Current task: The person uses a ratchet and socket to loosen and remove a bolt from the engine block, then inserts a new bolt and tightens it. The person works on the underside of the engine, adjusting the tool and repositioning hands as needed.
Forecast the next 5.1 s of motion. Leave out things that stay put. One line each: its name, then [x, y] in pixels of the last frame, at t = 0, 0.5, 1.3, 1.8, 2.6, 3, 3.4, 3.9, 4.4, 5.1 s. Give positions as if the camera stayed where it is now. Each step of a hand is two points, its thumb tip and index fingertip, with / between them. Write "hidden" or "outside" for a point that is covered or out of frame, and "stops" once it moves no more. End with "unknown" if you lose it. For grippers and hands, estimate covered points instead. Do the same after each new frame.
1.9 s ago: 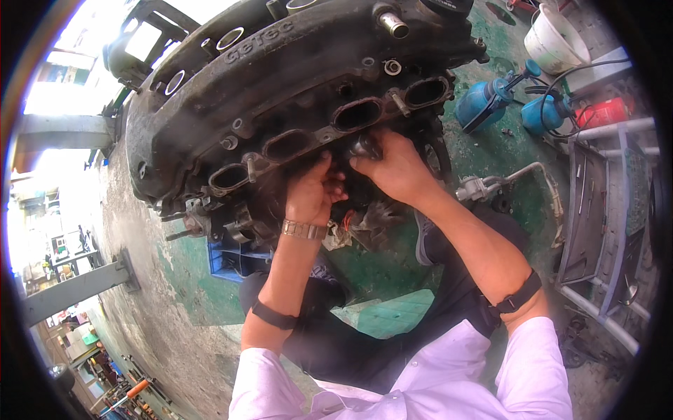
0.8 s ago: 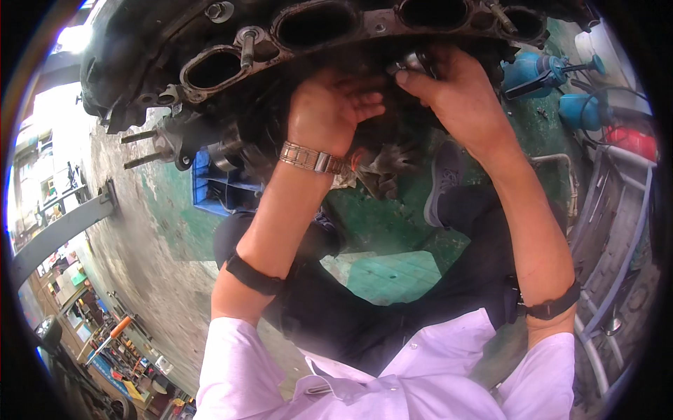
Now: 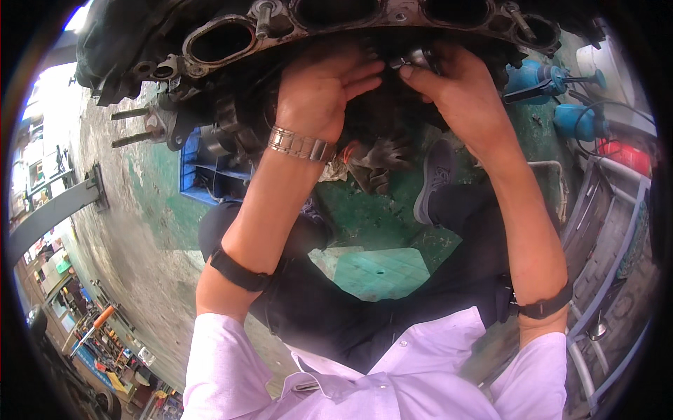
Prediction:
chrome ratchet wrench with socket: [421, 59] [424, 58] [422, 58] [420, 70] [398, 88] [396, 88] [396, 85] [390, 87] [379, 88] [377, 80]
left hand: [349, 58]/[355, 42] [354, 53]/[355, 39] [361, 53]/[379, 52] [359, 52]/[377, 51] [364, 56]/[374, 51] [362, 56]/[375, 53] [364, 55]/[377, 54] [353, 65]/[367, 62] [353, 89]/[384, 130] [350, 83]/[381, 106]
right hand: [408, 69]/[409, 56] [411, 70]/[412, 56] [406, 72]/[407, 49] [406, 86]/[404, 53] [411, 96]/[396, 66] [405, 100]/[398, 72] [401, 99]/[402, 73] [385, 107]/[387, 85] [379, 102]/[384, 83] [371, 88]/[376, 66]

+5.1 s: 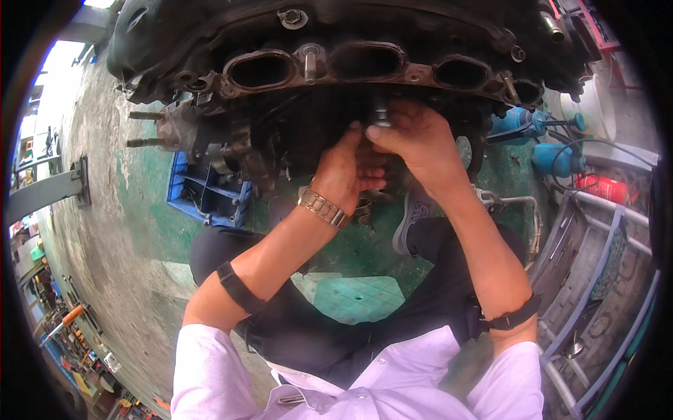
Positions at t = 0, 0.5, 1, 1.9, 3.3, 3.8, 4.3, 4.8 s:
chrome ratchet wrench with socket: [379, 122] [375, 125] [374, 120] [363, 134] [318, 120] [442, 123] stops
left hand: [354, 122]/[378, 144] [354, 122]/[372, 138] [355, 126]/[374, 140] [346, 131]/[354, 135] [337, 152]/[306, 114] [428, 179]/[437, 139] [381, 107]/[371, 96] [384, 95]/[371, 86]
right hand: [375, 130]/[380, 109] [380, 124]/[384, 99] [376, 125]/[380, 100] [377, 127]/[380, 93] [370, 117]/[377, 97] [406, 101]/[394, 90] [418, 87]/[393, 88] [451, 101]/[427, 97]

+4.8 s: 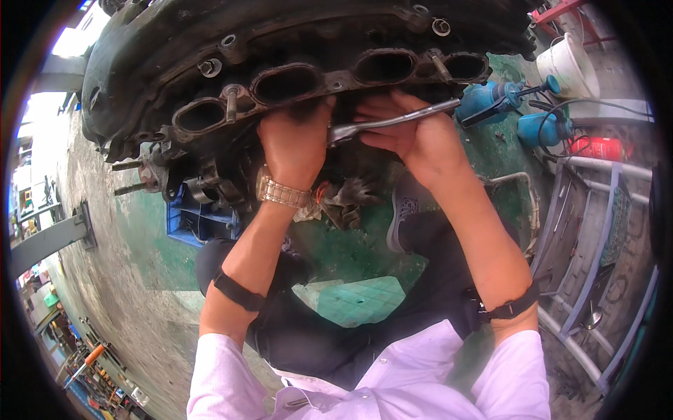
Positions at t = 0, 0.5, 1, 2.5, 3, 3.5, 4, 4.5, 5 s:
chrome ratchet wrench with socket: [391, 120] [380, 131] [336, 142] [248, 166] [277, 149] [271, 147] [369, 117] [394, 123] [340, 141]
left hand: [332, 104]/[320, 98] [328, 101]/[316, 94] [326, 101]/[315, 93] [330, 118]/[308, 105] [314, 146]/[327, 165] [298, 148]/[288, 138] [363, 173]/[346, 115] [331, 128]/[321, 130] [329, 109]/[326, 113]
right hand: [398, 94]/[375, 95] [407, 131]/[400, 118] [357, 144]/[353, 141] [331, 115]/[309, 120] [331, 110]/[311, 122] [333, 106]/[320, 115] [363, 98]/[345, 101] [388, 108]/[367, 109] [350, 149]/[347, 153]

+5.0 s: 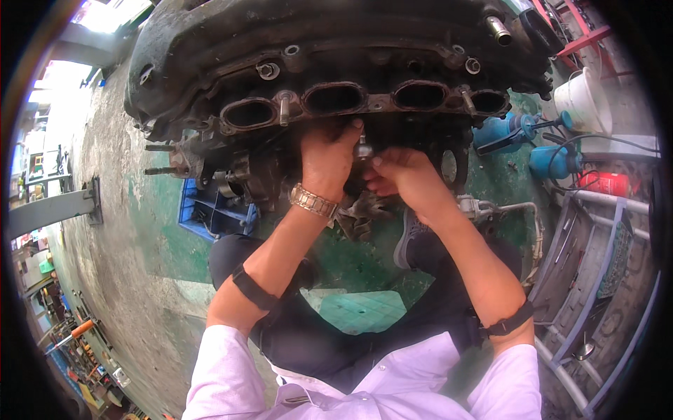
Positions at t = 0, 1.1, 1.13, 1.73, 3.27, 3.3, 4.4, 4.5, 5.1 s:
chrome ratchet wrench with socket: [367, 155] [361, 163] [361, 165] [366, 158] [400, 135] [405, 137] [393, 139] [397, 141] [401, 153]
left hand: [361, 125]/[358, 128] [367, 185]/[367, 189] [368, 186]/[367, 189] [392, 200]/[389, 203] [384, 157]/[381, 130] [383, 156]/[379, 130] [360, 120]/[364, 125] stops
right hand: [376, 164]/[371, 167] [345, 146]/[359, 154] [344, 146]/[359, 154] [345, 148]/[350, 147] [379, 152]/[385, 127] [384, 148]/[391, 128] [403, 133]/[390, 128] [413, 128]/[400, 127] [435, 147]/[425, 157]

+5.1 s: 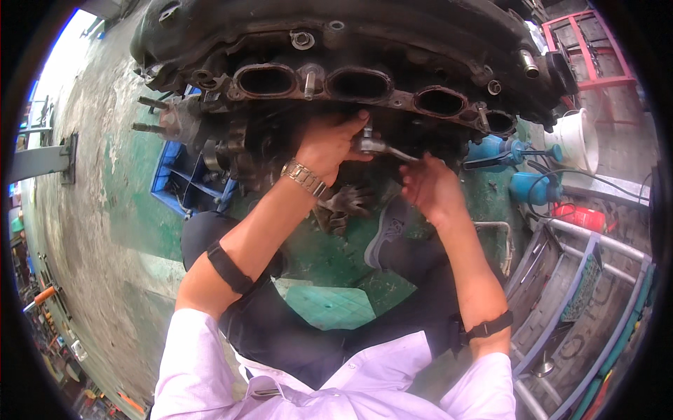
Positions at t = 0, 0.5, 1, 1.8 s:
chrome ratchet wrench with socket: [397, 153] [406, 141] [310, 140] [379, 158]
right hand: [430, 154]/[418, 162] [411, 141]/[411, 118] [305, 157]/[315, 134] [393, 163]/[392, 165]

